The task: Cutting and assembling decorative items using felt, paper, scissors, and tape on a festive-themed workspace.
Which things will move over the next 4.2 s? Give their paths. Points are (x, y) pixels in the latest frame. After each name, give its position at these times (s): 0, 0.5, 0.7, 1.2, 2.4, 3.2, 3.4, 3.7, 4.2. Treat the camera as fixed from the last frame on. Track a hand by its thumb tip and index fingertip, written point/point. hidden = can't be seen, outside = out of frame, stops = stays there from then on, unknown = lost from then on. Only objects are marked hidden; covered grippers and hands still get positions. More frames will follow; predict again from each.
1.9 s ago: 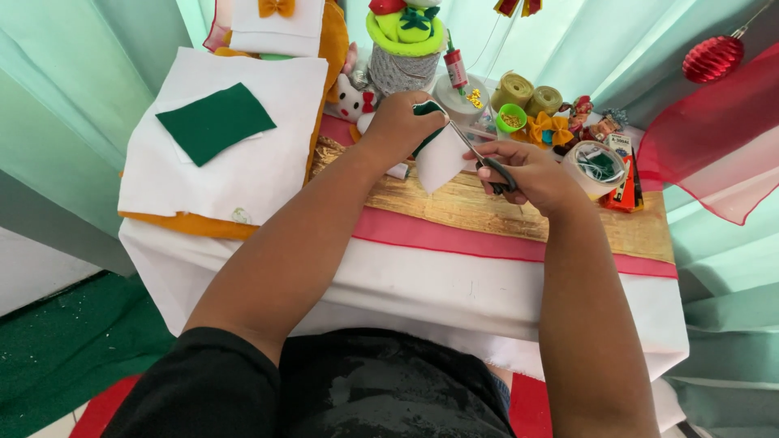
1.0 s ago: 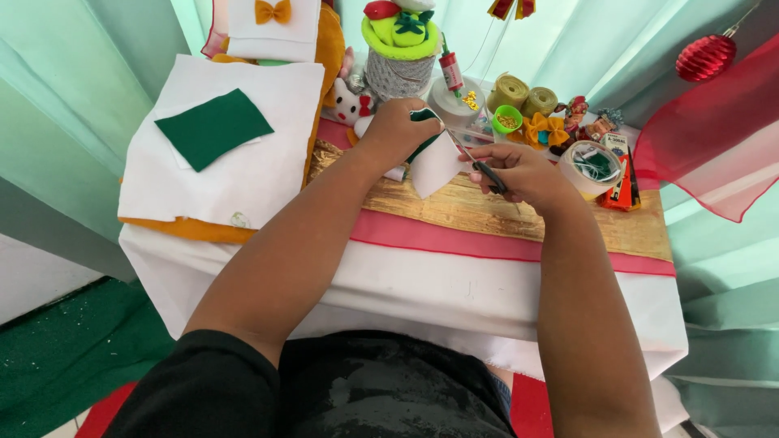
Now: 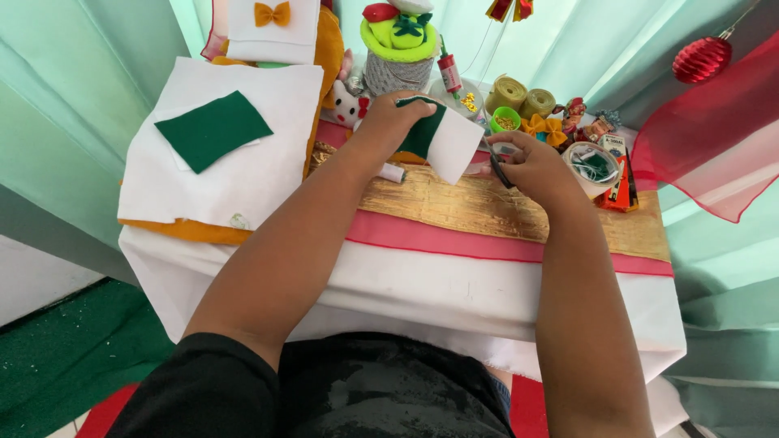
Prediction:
black-handled scissors: (497, 165) (461, 182) (460, 181) (472, 192) stops
white and green felt pouch: (441, 136) (451, 111) (457, 110) (479, 118) (485, 124) (477, 127) stops
left hand: (428, 106)/(428, 100) (427, 92)/(427, 81) (430, 82)/(437, 77) (443, 91)/(458, 70) (469, 176)/(482, 170) (465, 134)/(469, 113) (462, 126)/(465, 115) (466, 144)/(467, 116) (461, 126)/(465, 114)
right hand: (487, 165)/(486, 139) (470, 190)/(458, 170) (470, 188)/(459, 171) (474, 143)/(469, 163) (507, 124)/(503, 139) (496, 131)/(489, 127) (494, 135)/(487, 126) (495, 135)/(492, 115) (494, 135)/(490, 120)

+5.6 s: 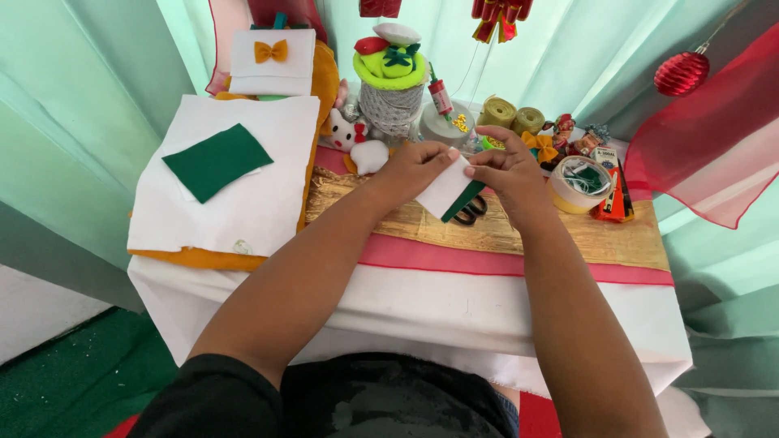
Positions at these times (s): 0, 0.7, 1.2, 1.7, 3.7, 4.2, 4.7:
white and green felt pouch: (452, 189) (444, 191) (462, 153) (459, 171) (445, 182) (441, 173) (438, 181)
left hand: (452, 158)/(460, 162) (452, 151)/(452, 156) (458, 152)/(453, 138) (463, 153)/(460, 143) (448, 154)/(447, 172) (437, 148)/(436, 164) (433, 155)/(431, 166)
right hand: (465, 171)/(480, 126) (452, 186)/(452, 150) (470, 159)/(476, 147) (484, 145)/(478, 155) (463, 169)/(485, 188) unknown

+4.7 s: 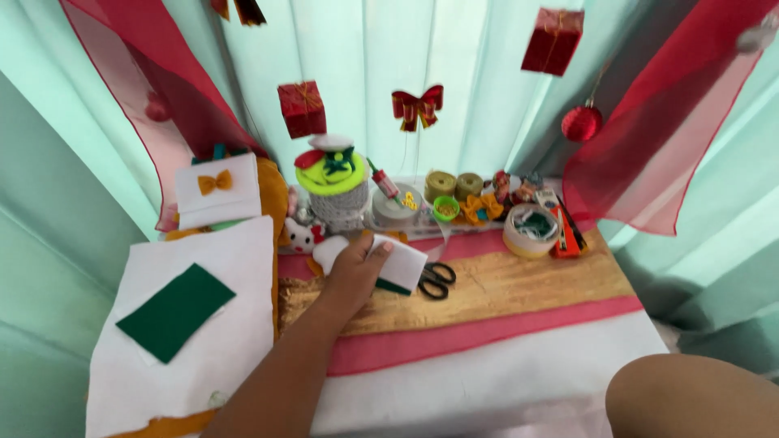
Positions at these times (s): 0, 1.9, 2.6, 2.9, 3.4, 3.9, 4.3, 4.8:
white and green felt pouch: (398, 265) (403, 263) (395, 256) (398, 247) (398, 250) (398, 241) (401, 239) (394, 239)
left hand: (385, 243)/(388, 252) (390, 241)/(396, 249) (385, 236)/(390, 241) (390, 231)/(395, 229) (400, 242)/(395, 230) (376, 224)/(383, 217) (389, 228)/(388, 217) (394, 234)/(387, 225)

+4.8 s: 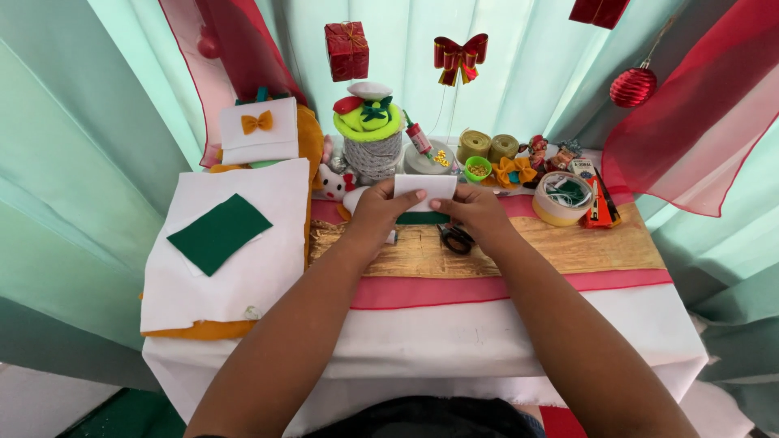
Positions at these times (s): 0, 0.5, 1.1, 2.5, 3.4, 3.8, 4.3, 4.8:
left hand: (425, 192)/(418, 184) (428, 194)/(419, 187) (423, 185)/(421, 180) (412, 178)/(423, 186) (405, 174)/(418, 185) (429, 197)/(420, 190) (422, 190)/(411, 184) (424, 192)/(413, 184)
right hand: (431, 202)/(433, 195) (432, 197)/(433, 193) (442, 188)/(444, 191) (431, 208)/(435, 200) (446, 187)/(443, 189) (507, 162)/(508, 166) (566, 168)/(564, 164) (531, 170)/(536, 170)

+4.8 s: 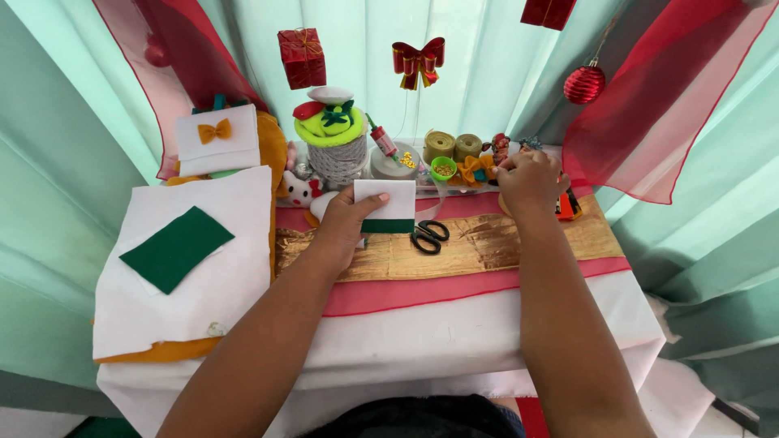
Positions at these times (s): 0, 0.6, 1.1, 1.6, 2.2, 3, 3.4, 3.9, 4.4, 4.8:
black-handled scissors: (427, 235) (427, 235) (427, 235) (427, 235) (427, 235) (427, 235) (413, 238) (402, 231) (416, 204) (421, 198)
white and green felt pouch: (386, 207) (385, 207) (386, 208) (384, 208) (365, 195) (406, 246) (399, 272) stops
green felt rectangle: (177, 249) (177, 249) (177, 249) (177, 249) (177, 249) (177, 249) (177, 249) (197, 240) (275, 212) (359, 184)
left hand: (393, 197)/(382, 190) (390, 199)/(381, 191) (394, 199)/(384, 191) (393, 200)/(384, 191) (367, 183)/(357, 178) (395, 234)/(405, 211) (389, 232)/(397, 226) (192, 249)/(174, 219) (280, 208)/(280, 199) (349, 182)/(351, 140)
right hand: (497, 170)/(503, 170) (488, 171)/(491, 169) (483, 176)/(479, 174) (481, 176)/(479, 171) (491, 165)/(492, 161) (487, 176)/(487, 167) (432, 238)/(422, 224) (426, 243)/(419, 229) (438, 213)/(422, 197) (437, 210)/(426, 184)

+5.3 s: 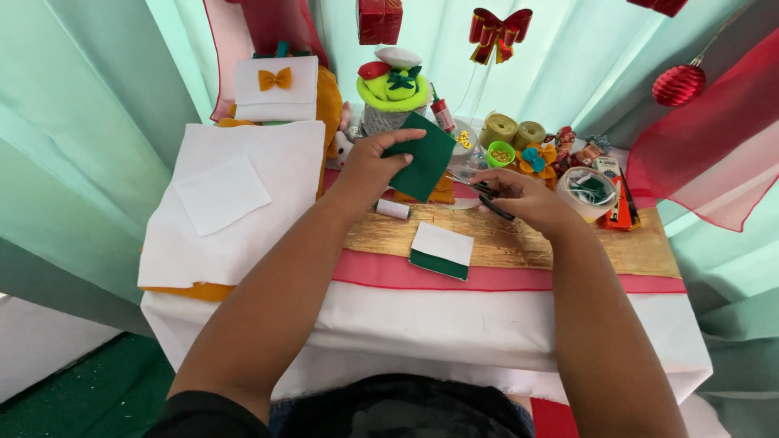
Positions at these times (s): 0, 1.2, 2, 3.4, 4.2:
black-handled scissors: (483, 193) (489, 194) (475, 186) (501, 163) (497, 167)
green felt rectangle: (419, 157) (429, 177) (440, 217) (446, 185) (444, 204)
left hand: (408, 160)/(424, 133) (416, 174)/(438, 149) (452, 225)/(458, 166) (438, 181)/(440, 167) (431, 197)/(449, 163)
right hand: (482, 208)/(474, 176) (486, 205)/(478, 180) (459, 204)/(474, 161) (482, 173)/(512, 145) (482, 170)/(504, 143)

